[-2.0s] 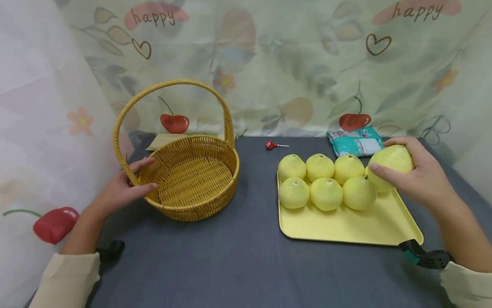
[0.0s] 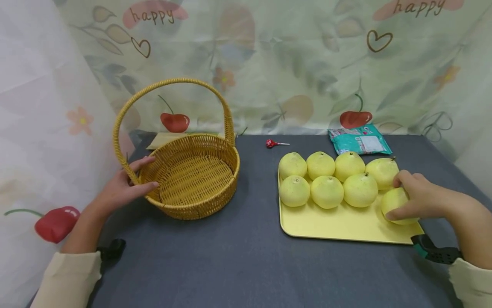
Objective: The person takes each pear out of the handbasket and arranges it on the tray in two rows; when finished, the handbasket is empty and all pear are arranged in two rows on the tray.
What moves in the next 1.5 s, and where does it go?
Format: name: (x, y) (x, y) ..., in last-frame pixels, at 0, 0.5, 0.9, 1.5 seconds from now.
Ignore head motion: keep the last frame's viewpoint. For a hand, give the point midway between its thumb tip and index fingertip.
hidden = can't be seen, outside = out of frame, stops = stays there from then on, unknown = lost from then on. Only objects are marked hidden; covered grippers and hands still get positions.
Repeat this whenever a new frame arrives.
pale yellow pear: (398, 205) (394, 200) (394, 197) (392, 195)
right hand: (386, 200) (385, 195) (387, 192) (384, 189)

